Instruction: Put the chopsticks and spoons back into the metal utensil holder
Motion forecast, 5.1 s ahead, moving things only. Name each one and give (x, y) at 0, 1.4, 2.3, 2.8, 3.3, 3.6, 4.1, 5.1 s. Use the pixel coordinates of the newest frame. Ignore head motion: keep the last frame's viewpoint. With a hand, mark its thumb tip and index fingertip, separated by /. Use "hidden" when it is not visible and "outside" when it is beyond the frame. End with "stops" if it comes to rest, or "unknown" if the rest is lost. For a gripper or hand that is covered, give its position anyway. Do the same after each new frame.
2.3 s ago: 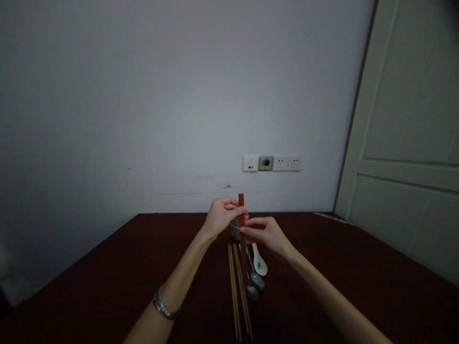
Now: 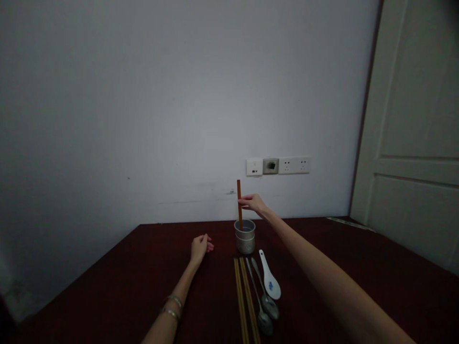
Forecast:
reddish-brown chopstick pair: (240, 210) (240, 219) stops
right hand: (238, 201)/(239, 202) (238, 211)/(239, 212) stops

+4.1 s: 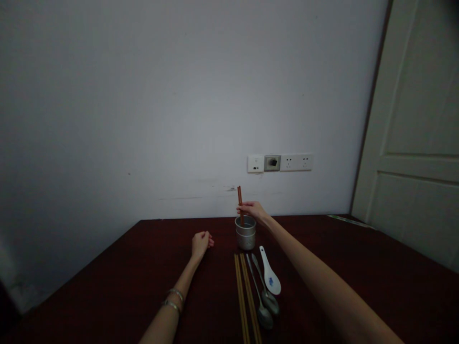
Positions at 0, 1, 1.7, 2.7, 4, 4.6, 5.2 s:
reddish-brown chopstick pair: (242, 215) (242, 216) (255, 215) stops
left hand: (208, 231)/(212, 238) (208, 231)/(212, 238) (209, 231)/(212, 238) (210, 232)/(212, 238) (242, 265)/(236, 270) (240, 265)/(237, 267) (246, 246)/(240, 256)
right hand: (239, 208)/(239, 207) (238, 209)/(238, 208) (260, 214)/(259, 216) (290, 242)/(287, 237) (290, 242)/(287, 238) (290, 243)/(288, 238) (290, 236)/(285, 232)

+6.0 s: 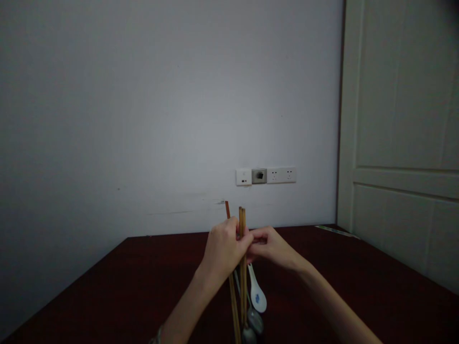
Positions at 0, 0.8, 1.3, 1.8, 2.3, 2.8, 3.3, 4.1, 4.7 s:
left hand: (244, 231)/(241, 236) (245, 221)/(245, 230) (243, 221)/(245, 229) (245, 222)/(244, 230) (247, 222)/(241, 226) (247, 221)/(240, 226) (246, 222)/(239, 228) (246, 223)/(241, 229) (246, 224)/(246, 222)

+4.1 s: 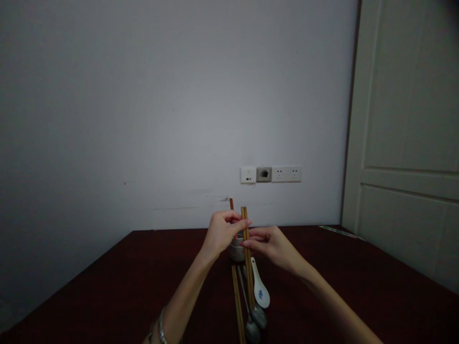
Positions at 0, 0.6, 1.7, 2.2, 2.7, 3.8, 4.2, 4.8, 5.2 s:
light bamboo chopstick pair: (248, 259) (248, 259) (249, 268) (251, 273) (252, 274) (239, 276) (237, 277) (238, 276) (237, 267)
left hand: (252, 220)/(246, 226) (252, 221)/(251, 219) (257, 230)/(260, 231) (259, 233)/(262, 233) (260, 233)/(262, 236) (244, 222)/(246, 222) (240, 219)/(241, 221) (241, 221)/(242, 221) (240, 221)/(239, 210)
right hand: (245, 243)/(245, 250) (245, 243)/(242, 246) (261, 221)/(255, 217) (258, 222)/(254, 223) (258, 223)/(254, 226) (248, 232)/(240, 229) (236, 244)/(233, 242) stops

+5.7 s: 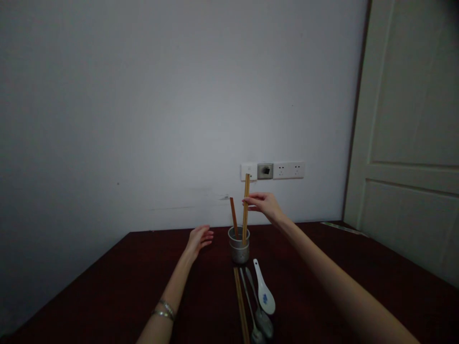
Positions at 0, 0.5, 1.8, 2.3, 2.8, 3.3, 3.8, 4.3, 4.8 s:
light bamboo chopstick pair: (245, 210) (240, 213) (237, 225) stops
left hand: (209, 227)/(210, 226) (204, 238)/(204, 238) (202, 241)/(202, 239) (201, 242)/(202, 239) (201, 242)/(201, 238) (201, 242)/(201, 239) (202, 244)/(203, 241) (211, 252)/(212, 252) (240, 281)/(234, 291)
right hand: (245, 200)/(245, 200) (239, 201)/(240, 202) (235, 219)/(237, 219) (237, 219)/(237, 218) (242, 218)/(242, 218) (278, 243)/(277, 243) (281, 247)/(279, 249) stops

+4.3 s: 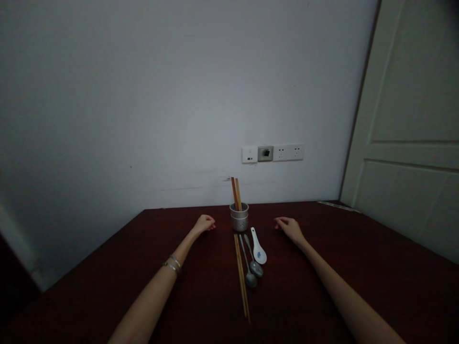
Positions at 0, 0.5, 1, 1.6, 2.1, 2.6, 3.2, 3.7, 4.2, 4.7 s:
light bamboo chopstick pair: (241, 273) (241, 273) (241, 275) (240, 276) (235, 251) (245, 236) (243, 237) (247, 235) stops
left hand: (214, 223)/(215, 223) (238, 242)/(233, 249) (240, 245)/(236, 248) (240, 242)/(236, 243) (237, 214)/(235, 219) (247, 204)/(244, 208) (246, 204)/(243, 209) (248, 199)/(248, 202) stops
right hand: (277, 219)/(274, 221) (277, 220)/(274, 222) (277, 221)/(274, 222) (277, 220)/(274, 222) (277, 218)/(275, 219) (268, 201)/(264, 202) (247, 216)/(240, 219) stops

